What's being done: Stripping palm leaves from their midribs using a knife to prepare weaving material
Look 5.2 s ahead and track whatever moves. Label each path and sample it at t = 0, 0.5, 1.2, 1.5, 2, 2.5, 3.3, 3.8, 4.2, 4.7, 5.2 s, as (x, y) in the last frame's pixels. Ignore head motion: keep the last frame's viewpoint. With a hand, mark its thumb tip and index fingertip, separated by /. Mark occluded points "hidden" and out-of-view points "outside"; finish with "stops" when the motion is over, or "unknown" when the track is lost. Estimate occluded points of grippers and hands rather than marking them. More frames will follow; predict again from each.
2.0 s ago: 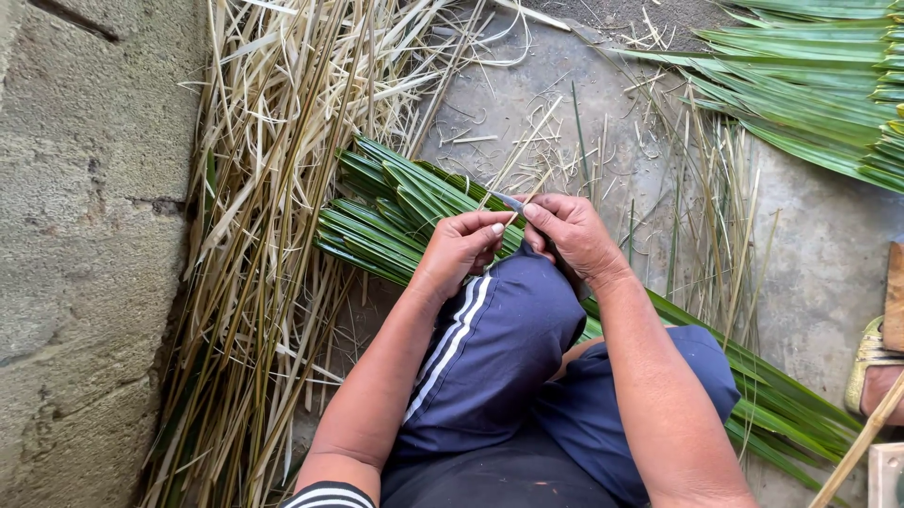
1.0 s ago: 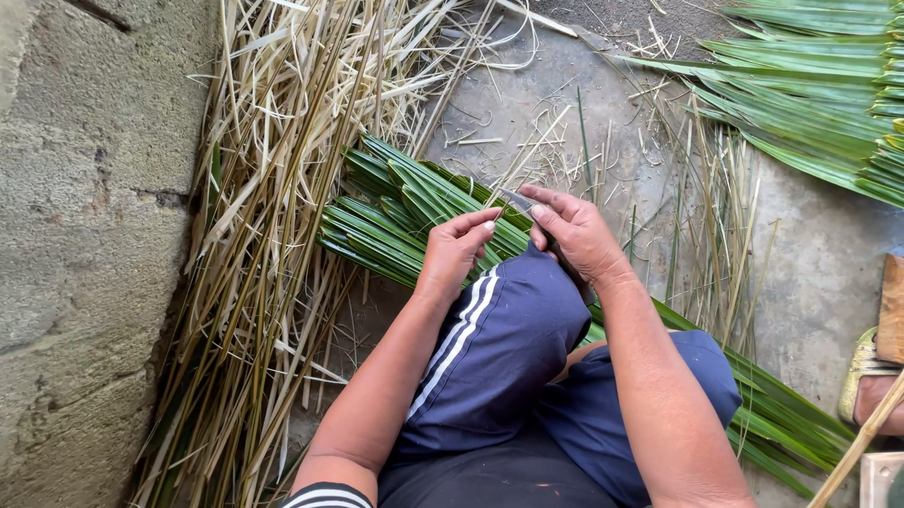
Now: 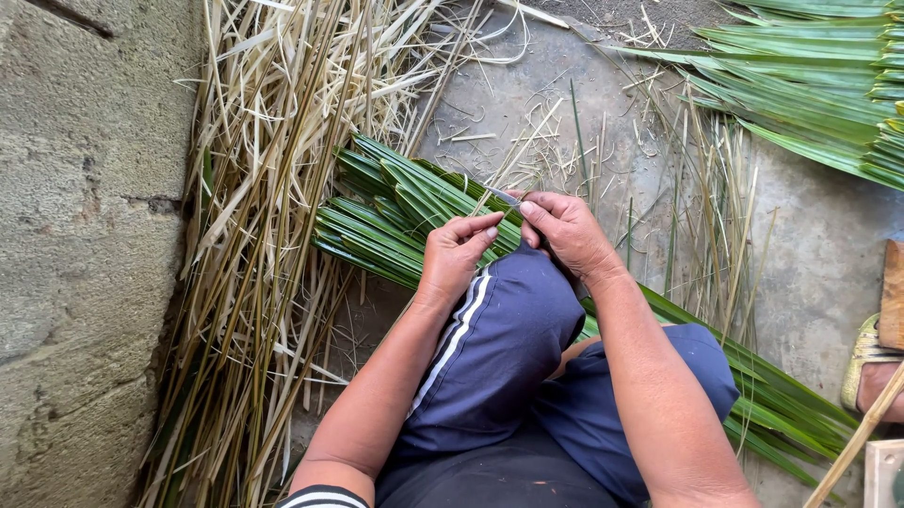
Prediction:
small knife with dark handle: (531, 219) (535, 217) (534, 226) (541, 237) (548, 208) (543, 204) (552, 206) (550, 206) (549, 207) (554, 216) (563, 208)
thin palm midrib strip: (506, 214) (494, 229) (466, 218) (484, 180) (484, 167) (519, 198) (536, 202) (536, 204) (534, 203) (542, 204) (540, 195)
left hand: (498, 233)/(496, 211) (484, 253)/(482, 233) (475, 231)/(469, 204) (480, 192)/(481, 176) (481, 172)/(489, 152) (517, 194)/(519, 191) (537, 200)/(534, 204) (539, 201)/(534, 205) (537, 200)/(531, 204) (543, 202)/(535, 207) (536, 196)/(537, 194)
right hand: (526, 203)/(511, 200) (531, 202)/(519, 189) (539, 229)/(542, 235) (532, 246)/(537, 246) (539, 205)/(548, 198) (543, 210)/(538, 172) (551, 213)/(546, 174) (551, 212)/(543, 176) (551, 209)/(542, 180) (559, 197)/(541, 187) (565, 199)/(561, 170)

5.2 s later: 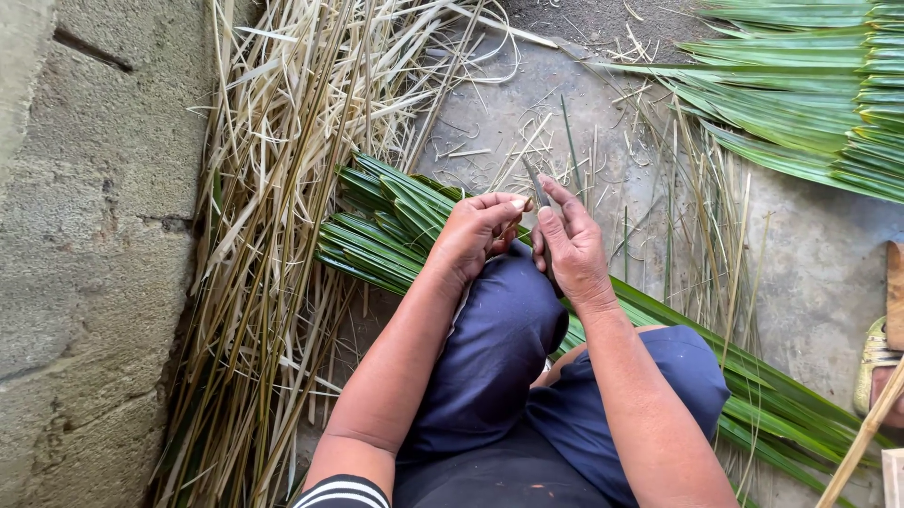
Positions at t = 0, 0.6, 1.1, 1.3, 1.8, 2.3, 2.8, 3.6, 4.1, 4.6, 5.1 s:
small knife with dark handle: (545, 216) (539, 212) (541, 217) (540, 216) (540, 216) (567, 205) (530, 208) (529, 215) (529, 221) (552, 210) (531, 207)
thin palm midrib strip: (524, 205) (527, 198) (529, 201) (530, 202) (530, 204) (530, 200) (517, 204) (515, 207) (517, 207) (524, 226) (513, 203)
left hand: (520, 206)/(521, 203) (534, 195)/(526, 192) (534, 197)/(529, 196) (534, 199)/(529, 197) (537, 212)/(533, 205) (533, 206)/(533, 202) (517, 201)/(520, 205) (520, 203)/(516, 208) (520, 207)/(518, 212) (520, 226)/(518, 227) (512, 203)/(511, 197)
right hand: (546, 207)/(541, 180) (540, 209)/(533, 177) (543, 206)/(532, 183) (543, 206)/(530, 184) (544, 203)/(529, 188) (574, 177)/(561, 166) (530, 211)/(529, 172) (529, 213)/(520, 186) (532, 212)/(520, 193) (553, 183)/(535, 169) (528, 211)/(522, 181)

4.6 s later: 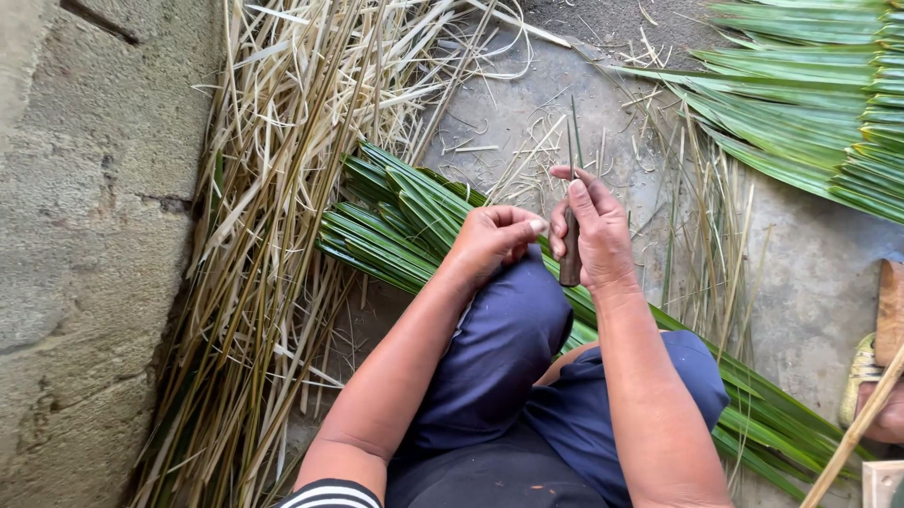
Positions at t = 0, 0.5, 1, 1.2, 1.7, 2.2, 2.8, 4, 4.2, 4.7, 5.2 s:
small knife with dark handle: (571, 212) (550, 208) (551, 205) (551, 206) (551, 208) (550, 211) (592, 198) (558, 243) (558, 245) (588, 239) (551, 254)
thin palm midrib strip: (540, 226) (529, 201) (535, 198) (536, 197) (536, 196) (537, 201) (532, 189) (526, 215) (527, 220) (511, 210) (507, 192)
left hand: (536, 226)/(534, 226) (528, 202)/(527, 196) (542, 193)/(534, 188) (543, 194)/(533, 187) (544, 193)/(534, 186) (542, 200)/(536, 191) (532, 193)/(526, 179) (525, 217)/(528, 211) (524, 221)/(530, 214) (507, 218)/(511, 214) (500, 212)/(500, 197)
right hand: (575, 184)/(557, 169) (546, 211)/(542, 181) (551, 207)/(545, 175) (552, 205)/(545, 175) (553, 204)/(546, 173) (553, 206)/(543, 187) (579, 184)/(583, 168) (544, 218)/(540, 202) (544, 220)/(541, 206) (582, 218)/(591, 200) (561, 246)/(547, 247)

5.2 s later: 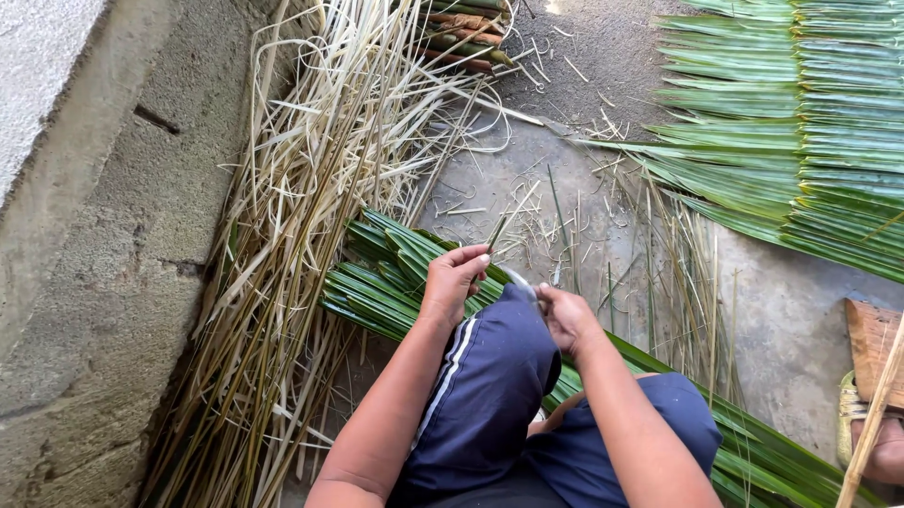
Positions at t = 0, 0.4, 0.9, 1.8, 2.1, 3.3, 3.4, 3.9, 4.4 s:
small knife with dark handle: (537, 298) (535, 295) (543, 295) (537, 256) (535, 258) (525, 268) stops
thin palm midrib strip: (492, 243) (494, 249) (513, 250) (516, 262) (516, 264) (507, 270) (505, 270) stops
left hand: (486, 260)/(486, 247) (492, 255)/(496, 242) (505, 257)/(511, 245) (510, 268)/(519, 255) (512, 268)/(522, 258) (501, 276)/(509, 270) stops
right hand: (545, 291)/(532, 292) (533, 301)/(542, 295) (536, 283)/(530, 289) (524, 257)/(536, 268) (519, 262)/(526, 266) (506, 270)/(527, 276) (508, 273)/(525, 275) (504, 272)/(524, 275) (501, 272)/(517, 272)

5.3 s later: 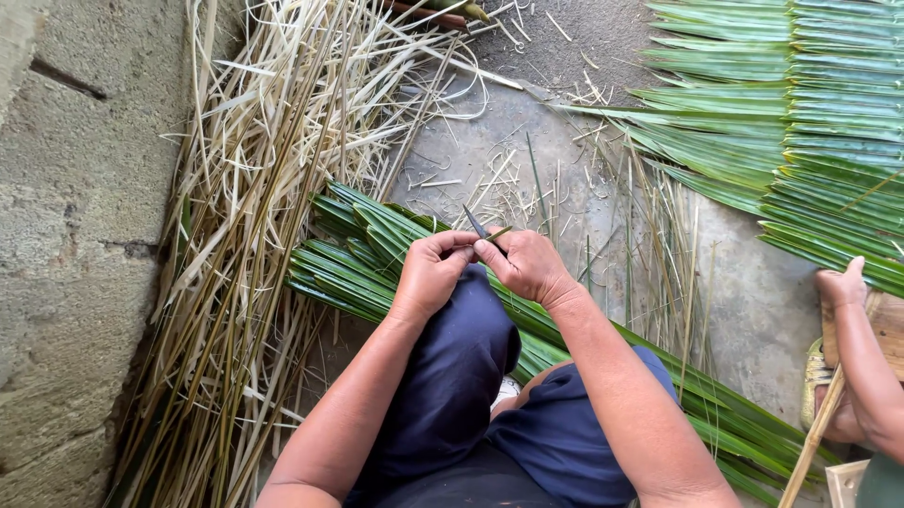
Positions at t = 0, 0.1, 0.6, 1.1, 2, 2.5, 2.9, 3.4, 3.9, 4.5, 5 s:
thin palm midrib strip: (476, 247) (472, 246) (459, 234) (474, 243) (508, 238) (500, 250) (497, 240) (486, 241) (473, 251) stops
left hand: (472, 252)/(484, 239) (470, 251)/(481, 234) (457, 239)/(465, 216) (476, 247)/(485, 222) (502, 240)/(516, 219) (507, 226)/(516, 221) (501, 184)/(498, 230) (482, 169)/(477, 227) (468, 173)/(463, 219) (456, 169)/(461, 211) (442, 162)/(455, 210)
right hand: (477, 244)/(496, 255) (479, 248)/(504, 253) (635, 350)/(648, 327) (738, 334)/(734, 291) (530, 216)/(534, 208) (533, 224)/(541, 222) (516, 229)/(523, 227) (504, 231)/(511, 229) (504, 234)/(512, 224) (484, 236)/(484, 231) (486, 225)/(485, 223)

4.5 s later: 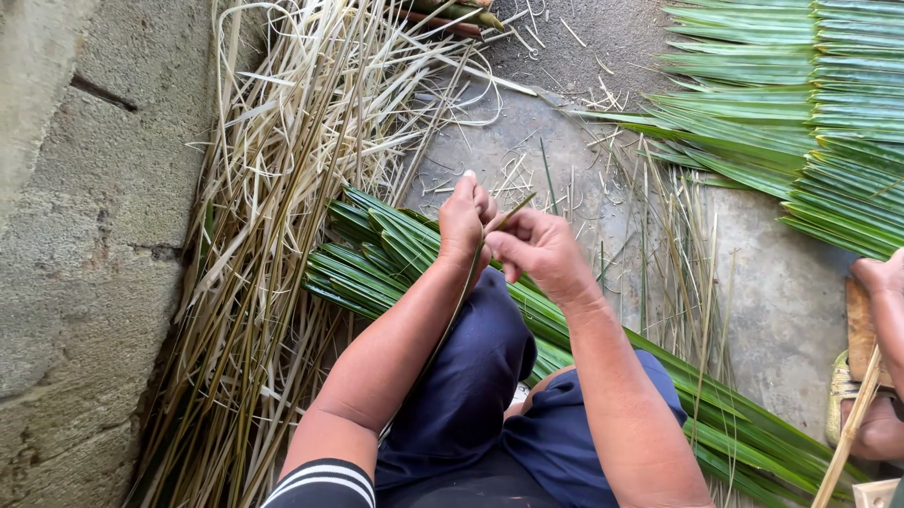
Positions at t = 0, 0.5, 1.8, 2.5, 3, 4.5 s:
thin palm midrib strip: (477, 251) (479, 251) (484, 249) (493, 242) (499, 227) (504, 229)
left hand: (466, 169)/(471, 209) (452, 161)/(465, 208) (454, 145)/(476, 183) (468, 149)/(481, 183) (500, 148)/(507, 185) (500, 153)/(513, 198)
right hand: (492, 232)/(492, 228) (494, 222)/(494, 220) (478, 252)/(486, 245) (487, 234)/(498, 231) (502, 218)/(506, 216) (498, 233)/(501, 233)

